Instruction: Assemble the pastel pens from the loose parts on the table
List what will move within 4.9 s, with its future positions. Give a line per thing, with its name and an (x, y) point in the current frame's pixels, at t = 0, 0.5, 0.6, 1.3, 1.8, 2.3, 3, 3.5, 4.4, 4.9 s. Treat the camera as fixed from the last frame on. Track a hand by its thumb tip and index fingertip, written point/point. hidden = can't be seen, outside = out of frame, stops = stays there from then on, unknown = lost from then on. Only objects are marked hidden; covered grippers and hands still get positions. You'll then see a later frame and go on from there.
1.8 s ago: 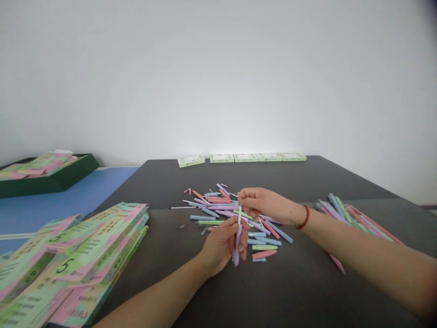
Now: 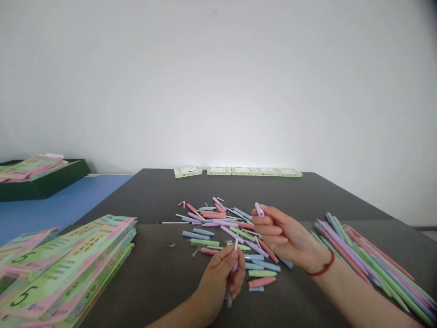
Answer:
purple pen barrel: (232, 272) (231, 272) (231, 273) (231, 271) (233, 276) (235, 276) (232, 260) (233, 257) stops
purple pen tip section: (259, 210) (267, 206) (266, 207) (260, 212) (255, 213) (252, 221) (242, 244) (248, 248) (248, 258) (244, 258)
left hand: (240, 251)/(242, 268) (239, 249)/(241, 265) (239, 249)/(241, 266) (237, 249)/(239, 266) (242, 254)/(242, 275) (244, 253)/(246, 273) (241, 257)/(243, 253) (236, 259)/(239, 256) (230, 264)/(238, 235) (226, 265)/(236, 230)
right hand: (259, 208)/(264, 219) (267, 208)/(271, 211) (267, 206)/(269, 213) (259, 215)/(258, 217) (252, 217)/(249, 223) (250, 226)/(250, 231) (242, 252)/(241, 255) (245, 256)/(246, 250) (247, 253)/(254, 263) (245, 253)/(252, 263)

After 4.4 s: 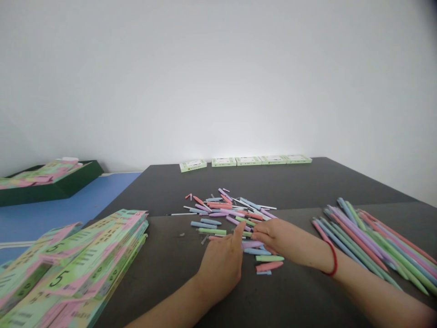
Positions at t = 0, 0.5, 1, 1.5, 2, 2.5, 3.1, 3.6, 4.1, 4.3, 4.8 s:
purple pen barrel: (243, 244) (243, 244) (243, 244) (227, 208) (203, 225) (214, 226) (215, 219) (215, 224) (215, 224) (215, 228) (223, 223)
purple pen tip section: (254, 244) (250, 244) (253, 243) (248, 224) (230, 245) (234, 243) (234, 239) (236, 245) (234, 249) (233, 252) (246, 265)
left hand: (237, 249)/(244, 223) (234, 251)/(242, 219) (232, 251)/(244, 218) (225, 221)/(215, 202) (193, 203)/(199, 227) (207, 207)/(215, 222) (208, 207)/(216, 212) (212, 213)/(228, 218) (210, 209)/(232, 220) (210, 210)/(230, 220) (211, 198)/(222, 202)
right hand: (253, 239)/(260, 249) (251, 239)/(258, 248) (250, 250)/(248, 249) (249, 232)/(253, 242) (231, 247)/(232, 267) (231, 249)/(232, 262) (231, 247)/(232, 263) (229, 249)/(234, 265) (227, 254)/(238, 276) (227, 257)/(237, 277) (235, 241)/(228, 275)

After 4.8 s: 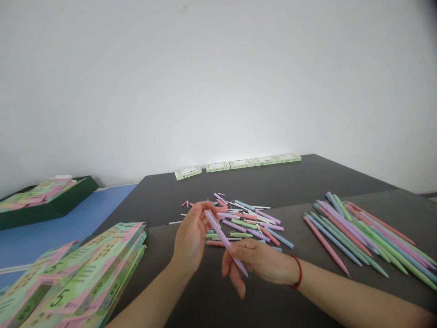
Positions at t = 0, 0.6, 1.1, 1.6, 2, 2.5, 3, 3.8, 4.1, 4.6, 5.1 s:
purple pen barrel: (216, 228) (221, 231) (235, 230) (236, 228) (237, 230) (238, 230) (239, 229) (235, 228) (239, 230) (240, 219) (302, 227)
purple pen tip section: (240, 265) (237, 276) (257, 271) (261, 271) (261, 272) (264, 273) (264, 270) (259, 266) (261, 266) (257, 252) hidden
left hand: (205, 204)/(215, 207) (216, 213)/(226, 213) (223, 225)/(228, 216) (226, 228)/(228, 214) (225, 231)/(230, 212) (219, 224)/(233, 215) (217, 227)/(231, 214) (216, 226)/(227, 211) (217, 232)/(229, 214) (211, 227)/(210, 206) (214, 228)/(216, 212)
right hand: (229, 243)/(225, 277) (223, 256)/(221, 279) (239, 220)/(236, 249) (235, 221)/(239, 244) (234, 221)/(239, 243) (234, 222)/(241, 246) (234, 221)/(241, 244) (236, 224)/(231, 237) (238, 217)/(244, 244) (242, 227)/(233, 216) (312, 236)/(306, 224)

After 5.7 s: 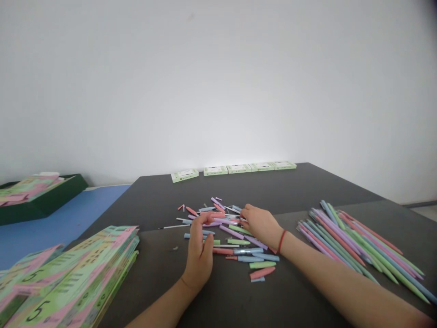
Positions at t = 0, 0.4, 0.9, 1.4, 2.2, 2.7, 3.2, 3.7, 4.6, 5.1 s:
purple pen barrel: hidden hidden (221, 224) (224, 236) (214, 234) (219, 234) (217, 238) (219, 239) (211, 235) (214, 235)
blue pen tip section: hidden hidden hidden hidden hidden hidden hidden hidden (258, 285) (252, 292)
small blue pen plunger: (258, 280) (258, 280) (258, 280) (258, 280) (258, 280) (258, 280) (258, 280) (258, 280) (258, 280) (253, 312)
left hand: (209, 234)/(213, 218) (206, 233)/(209, 217) (206, 235)/(211, 215) (228, 239)/(230, 242) (215, 232)/(221, 250) (222, 234)/(229, 246) (219, 232)/(227, 243) (220, 235)/(228, 246) (212, 228)/(219, 233) (218, 231)/(224, 240)
right hand: (242, 221)/(243, 221) (235, 223)/(234, 224) (230, 225)/(230, 225) (226, 235)/(228, 235) (251, 229)/(251, 236) (250, 232)/(249, 234) (259, 223)/(257, 228) (256, 236)/(256, 240) (246, 255)/(238, 246) (262, 324)/(262, 318)

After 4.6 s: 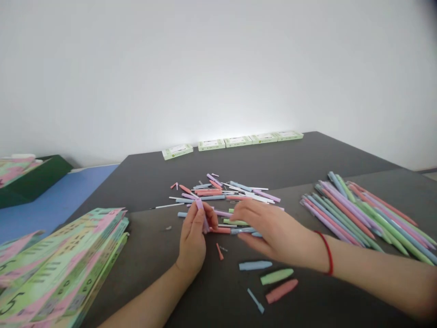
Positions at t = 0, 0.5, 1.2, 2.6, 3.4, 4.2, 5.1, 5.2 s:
purple pen barrel: (203, 215) (206, 215) (228, 226) (220, 224) (230, 235) (220, 226) (220, 222) (217, 220)
blue pen tip section: (255, 265) (248, 268) (240, 242) stops
small blue pen plunger: (256, 302) (249, 284) (232, 262) stops
left hand: (204, 207)/(212, 212) (210, 211)/(218, 220) (229, 228)/(237, 242) (226, 223)/(227, 225) (228, 239)/(233, 240) (225, 225)/(228, 232) (226, 225)/(229, 231) (224, 221)/(228, 228)
right hand: (242, 234)/(233, 225) (258, 294)/(258, 289) (204, 200)/(195, 194) (235, 211)/(241, 214) (229, 195)/(220, 198) (232, 210)/(230, 212) (224, 215)/(210, 204) (228, 208)/(219, 203)

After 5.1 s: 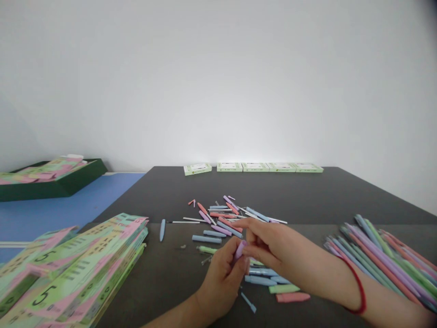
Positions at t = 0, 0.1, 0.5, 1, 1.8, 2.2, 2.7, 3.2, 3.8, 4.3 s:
purple pen barrel: (239, 251) (236, 249) (232, 244) (238, 250) (242, 254) (242, 256) (243, 253) (235, 252) (226, 243) (220, 240)
small purple pen plunger: hidden hidden (247, 250) (255, 232) (257, 233) (249, 244) hidden hidden hidden hidden
left hand: (246, 256)/(248, 263) (244, 251)/(246, 259) (241, 245)/(243, 254) (246, 252)/(248, 259) (250, 256)/(256, 259) (251, 257)/(256, 240) (251, 255)/(253, 268) (239, 255)/(248, 267) (231, 235)/(238, 245) (223, 232)/(231, 242)
right hand: (247, 245)/(233, 230) (251, 238)/(241, 230) (245, 252)/(241, 249) (261, 229)/(261, 237) (253, 242)/(251, 250) (251, 248)/(249, 257) (253, 248)/(244, 246) (267, 251)/(266, 258) (273, 276)/(265, 266) (278, 242)/(279, 245)

